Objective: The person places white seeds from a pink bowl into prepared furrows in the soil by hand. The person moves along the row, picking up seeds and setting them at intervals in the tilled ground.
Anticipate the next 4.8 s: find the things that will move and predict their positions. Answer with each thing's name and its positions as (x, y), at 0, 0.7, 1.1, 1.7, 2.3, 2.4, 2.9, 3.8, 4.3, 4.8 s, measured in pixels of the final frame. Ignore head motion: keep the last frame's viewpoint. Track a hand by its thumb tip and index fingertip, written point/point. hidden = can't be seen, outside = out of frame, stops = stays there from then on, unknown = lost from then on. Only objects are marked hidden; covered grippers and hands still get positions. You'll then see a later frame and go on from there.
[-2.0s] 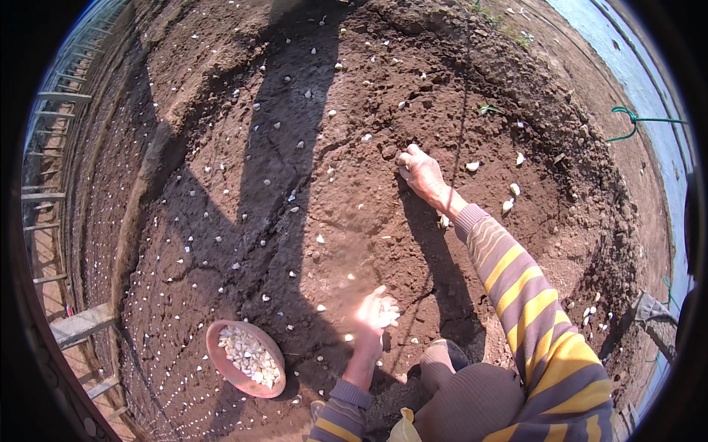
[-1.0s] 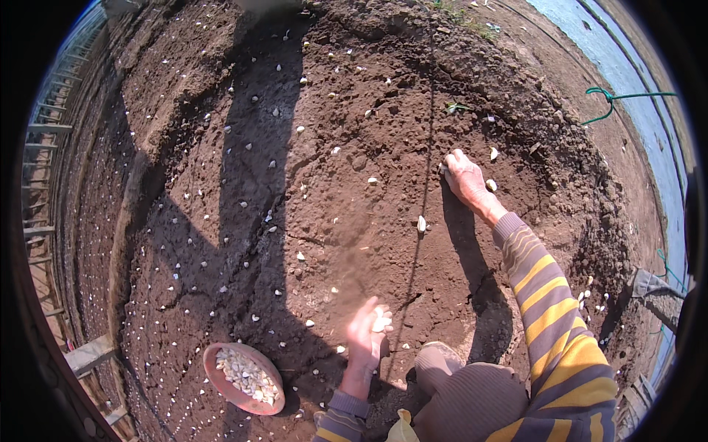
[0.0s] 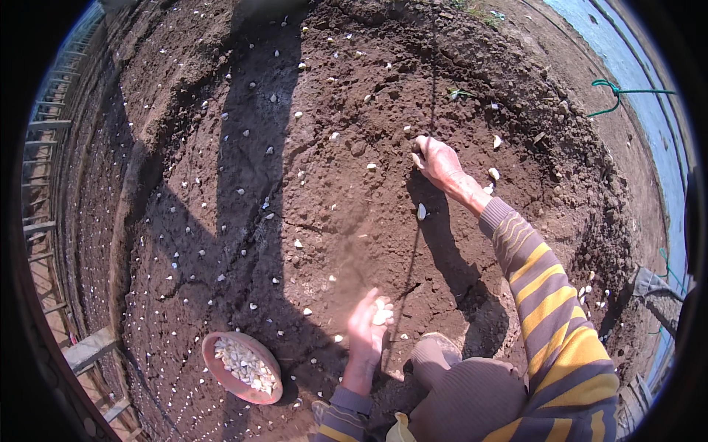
handful of garlic cloves: (383, 312) (384, 319) (381, 313) (377, 304) (368, 297) (370, 296) (396, 298) (393, 288) (326, 281) (351, 282)
white garlic clove: (421, 211) (372, 238) stops
white garlic clove: hidden hidden hidden hidden hidden hidden (400, 245) (439, 190) (414, 194) (414, 194)
white garlic clove: (488, 189) (488, 189) (488, 189) (488, 189) (488, 189) (488, 189) (488, 189) (488, 189) (443, 244) (403, 269)
left hand: (371, 305)/(376, 290) (375, 318)/(377, 303) (370, 310)/(370, 295) (366, 304)/(366, 291) (358, 295)/(360, 283) (360, 296)/(362, 283) (388, 289)/(384, 279) (387, 293)/(381, 278) (323, 284)/(310, 271) (345, 284)/(340, 272)
right hand: (414, 158)/(422, 152) (384, 238)/(386, 234) (379, 248)/(379, 245) (383, 243)/(380, 239) (379, 251)/(377, 246) (378, 265)/(376, 260) (406, 244)/(403, 244) (445, 196)/(446, 189) (446, 241)/(450, 232) (408, 274)/(411, 271)

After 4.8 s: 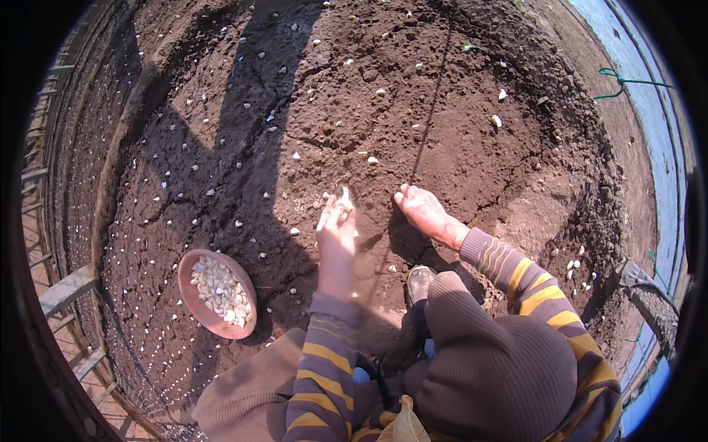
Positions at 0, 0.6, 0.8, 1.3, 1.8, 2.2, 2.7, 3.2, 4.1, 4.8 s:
handful of garlic cloves: (343, 206) (395, 215) (393, 221) (382, 220) hidden hidden hidden hidden hidden hidden
white garlic clove: hidden (403, 214) (422, 231) (426, 237) (429, 240) stops
white garlic clove: hidden hidden hidden hidden (418, 220) (470, 206) (470, 200) (470, 208) stops
white garlic clove: (497, 120) (497, 120) (497, 120) (497, 120) (497, 120) (497, 120) (497, 120) (502, 115) (446, 162) (447, 169)
left hand: (337, 205)/(333, 195) (397, 212)/(394, 201) (394, 213)/(395, 205) (376, 213)/(377, 204) (417, 228)/(410, 210) (393, 213)/(386, 205) (390, 211)/(387, 204) (387, 213)/(382, 205) (330, 184)/(333, 170) (232, 338)/(227, 344)
right hand: (401, 204)/(405, 201) (406, 218)/(408, 210) (426, 233)/(427, 224) (431, 247)/(432, 242) (418, 233)/(423, 224) (469, 206)/(474, 203) (470, 208)/(474, 208) (498, 122)/(500, 120) (449, 171)/(450, 164) (443, 189)/(458, 193)

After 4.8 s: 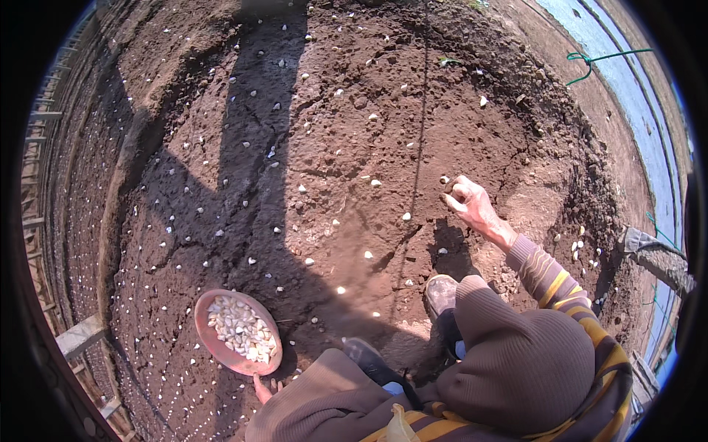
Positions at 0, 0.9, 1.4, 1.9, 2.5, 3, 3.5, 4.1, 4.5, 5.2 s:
pink bowl of garlic cloves: (238, 331) (289, 231) (316, 209) (322, 207) stops
small handful of garlic cloves: hidden hidden hidden hidden hidden (324, 243) (389, 200) (442, 217) (451, 229) (448, 217)
white garlic clove: (483, 102) (483, 102) (483, 102) (483, 102) (482, 102) (448, 119) (433, 117) stops
white garlic clove: hidden hidden hidden hidden hidden hidden hidden (458, 200) (503, 173) (493, 168)
left hand: (255, 376)/(250, 383) (273, 279)/(273, 269) (287, 250)/(273, 237) (319, 252)/(309, 232) (357, 238)/(342, 229) (336, 236)/(327, 230) (376, 199)/(376, 184) (442, 209)/(434, 202) (449, 219)/(445, 214) (445, 211)/(442, 199)
right hand: (444, 199)/(459, 200) (402, 306)/(416, 300) (434, 317)/(441, 310) (433, 282)/(438, 275) (476, 105)/(485, 105) (443, 125)/(442, 121) (437, 126)/(436, 123) (458, 211)/(459, 202) (502, 178)/(506, 174) (492, 178)/(492, 174)

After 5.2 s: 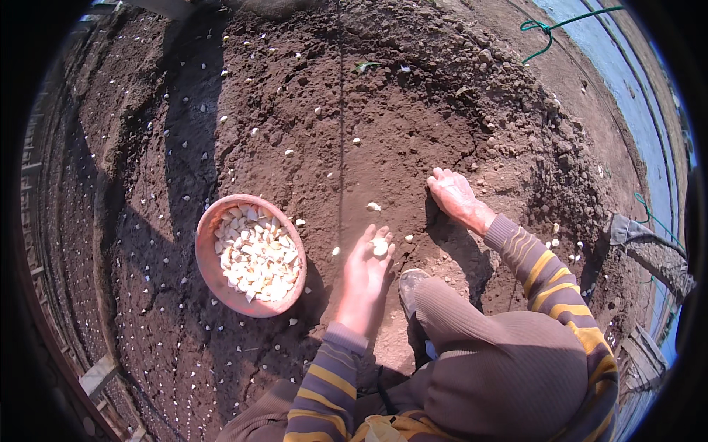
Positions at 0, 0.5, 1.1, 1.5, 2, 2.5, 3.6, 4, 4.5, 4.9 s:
white garlic clove: hidden (385, 240) (396, 165) (395, 155) (393, 165) stops
large white garlic clove: hidden hidden hidden hidden (377, 234) (372, 127) (369, 133) (369, 133) (371, 130) (343, 77)
white garlic skin: hidden hidden hidden hidden hidden hidden (417, 47) (370, 60) (318, 73) (318, 73)
left hand: (372, 243)/(372, 227) (375, 239)/(390, 236) (358, 235)/(371, 230) (355, 231)/(369, 225) (361, 223)/(371, 216) (273, 241)/(261, 236) (285, 246)/(258, 241) stops
right hand: (433, 191)/(433, 187) (389, 250)/(394, 241) (393, 165)/(396, 160) (397, 166)/(396, 159) (381, 234)/(378, 220) (372, 129)/(377, 122) (427, 45)/(426, 46) (401, 70)/(398, 71) (378, 137)/(377, 132) (344, 82)/(348, 74)

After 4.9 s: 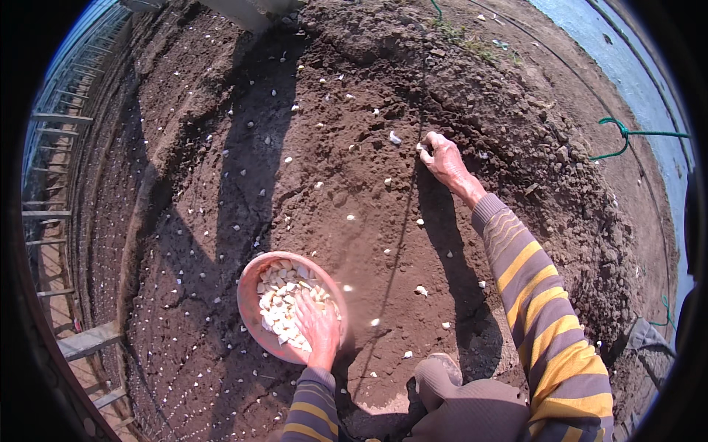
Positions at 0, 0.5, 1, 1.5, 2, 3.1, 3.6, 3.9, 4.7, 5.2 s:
handful of garlic cloves: hidden hidden hidden hidden (326, 318) (400, 318) (408, 312) (406, 301) (416, 310) (415, 310)
large white garlic clove: (421, 147) (416, 140) (409, 123) (409, 132) stops
white garlic clove: hidden hidden hidden hidden hidden hidden hidden hidden (452, 231) (472, 173)
right hand: (421, 151)/(427, 143) (420, 141)/(423, 138) (411, 130)/(411, 129) (424, 181)/(425, 175) (379, 275)/(376, 266) (449, 154)/(454, 148) (450, 155)/(446, 151) (444, 159)/(442, 156) (456, 236)/(456, 228) (475, 180)/(474, 179)

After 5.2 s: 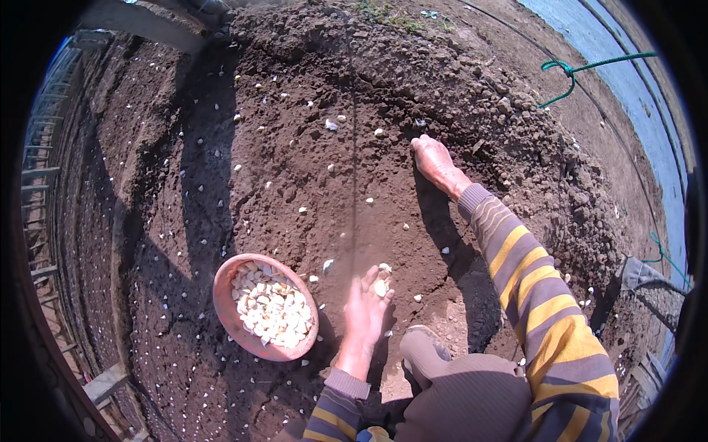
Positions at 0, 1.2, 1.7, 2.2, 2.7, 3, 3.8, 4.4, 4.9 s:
small handful of garlic cloves: hidden hidden hidden (283, 317) (392, 304) (383, 306) (387, 310) (366, 300) hidden
white garlic clove: hidden hidden hidden hidden (395, 275) (452, 172) (456, 167) (453, 166) hidden
left hand: (355, 276)/(377, 268) (280, 288)/(277, 277) (302, 303)/(290, 294) (277, 301)/(275, 296) (387, 290)/(390, 284) (378, 293)/(381, 289) (381, 298)/(383, 293) (362, 289)/(363, 280) (264, 319)/(262, 307)
right hand: (419, 149)/(418, 148) (472, 242)/(470, 238) (484, 191)/(486, 189) (477, 198)/(478, 193) (402, 281)/(399, 270) (451, 173)/(454, 170) (456, 169)/(460, 164) (454, 166)/(456, 162) (448, 178)/(451, 172)

